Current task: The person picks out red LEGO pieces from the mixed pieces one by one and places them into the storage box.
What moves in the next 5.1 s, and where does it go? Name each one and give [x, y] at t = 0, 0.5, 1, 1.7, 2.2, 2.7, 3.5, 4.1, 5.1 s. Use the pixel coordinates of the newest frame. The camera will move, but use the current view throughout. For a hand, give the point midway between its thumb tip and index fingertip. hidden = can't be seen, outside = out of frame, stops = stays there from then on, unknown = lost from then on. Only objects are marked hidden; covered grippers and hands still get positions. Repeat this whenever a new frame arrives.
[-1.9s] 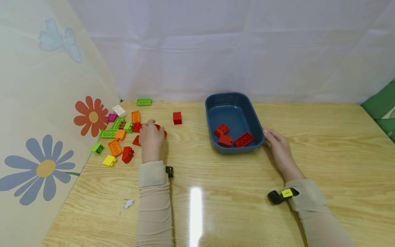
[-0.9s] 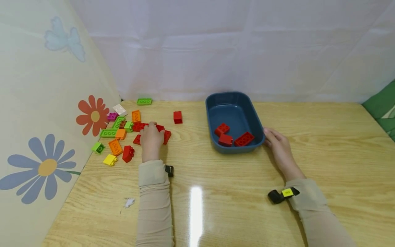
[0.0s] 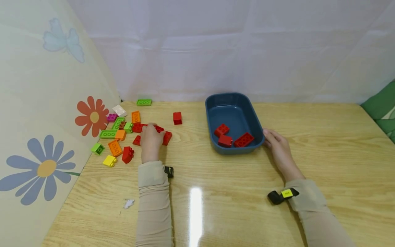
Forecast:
red LEGO brick: [159, 129] [159, 128] [158, 129] [158, 122] [173, 120] [185, 117] [217, 121] [224, 127] [222, 128]
left hand: [169, 129] [169, 128] [166, 127] [166, 118] [182, 115] [195, 112] [229, 119] [234, 127] [231, 128]

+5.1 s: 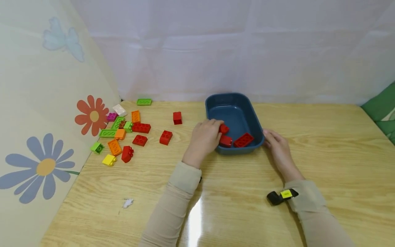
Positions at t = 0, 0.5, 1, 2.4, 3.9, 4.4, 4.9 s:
red square LEGO brick: [177, 118] [177, 118] [177, 118] [179, 119] [199, 110] [215, 111] [219, 117]
left hand: [231, 128] [233, 128] [224, 116] [189, 119] [208, 108] [225, 111] [230, 118]

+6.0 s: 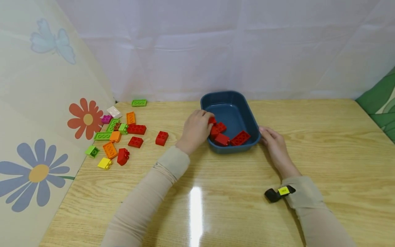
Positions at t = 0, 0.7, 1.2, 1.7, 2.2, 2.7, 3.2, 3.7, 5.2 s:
red rectangular LEGO brick: [162, 138] [162, 138] [162, 138] [162, 138] [162, 138] [164, 137] [163, 141] [164, 141] [164, 128]
left hand: [221, 120] [215, 121] [205, 123] [187, 129] [176, 135] [176, 137] [172, 140] [174, 142] [174, 127]

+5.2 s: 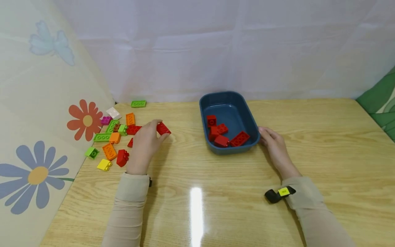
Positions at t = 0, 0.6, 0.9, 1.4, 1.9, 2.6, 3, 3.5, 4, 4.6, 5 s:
red rectangular LEGO brick: [163, 129] [171, 128] [178, 127] [196, 122] [214, 122] [227, 119] [229, 126] [231, 128] [231, 129] [227, 133] [227, 133]
left hand: [173, 128] [181, 127] [189, 126] [206, 121] [224, 119] [237, 119] [239, 125] [239, 128] [239, 130] [238, 125] [235, 120]

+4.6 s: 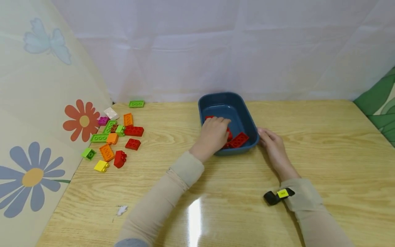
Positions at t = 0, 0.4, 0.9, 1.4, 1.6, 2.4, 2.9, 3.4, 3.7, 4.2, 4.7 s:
red curved LEGO brick: [120, 158] [120, 158] [120, 158] [120, 158] [120, 158] [120, 158] [120, 158] [120, 159] [120, 158] [134, 154] [149, 138]
left hand: [237, 127] [234, 121] [223, 133] [202, 145] [199, 152] [163, 163] [139, 152] [130, 159] [131, 160] [144, 155] [163, 142]

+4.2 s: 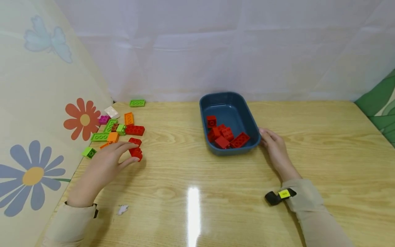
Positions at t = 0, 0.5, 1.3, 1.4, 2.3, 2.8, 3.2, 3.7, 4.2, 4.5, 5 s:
red curved LEGO brick: [136, 154] [151, 138] [185, 132] [188, 131] [208, 121] [215, 123] [216, 123] [217, 123] [216, 122] [223, 124] [223, 124]
left hand: [145, 154] [164, 142] [198, 135] [200, 134] [221, 123] [228, 124] stops

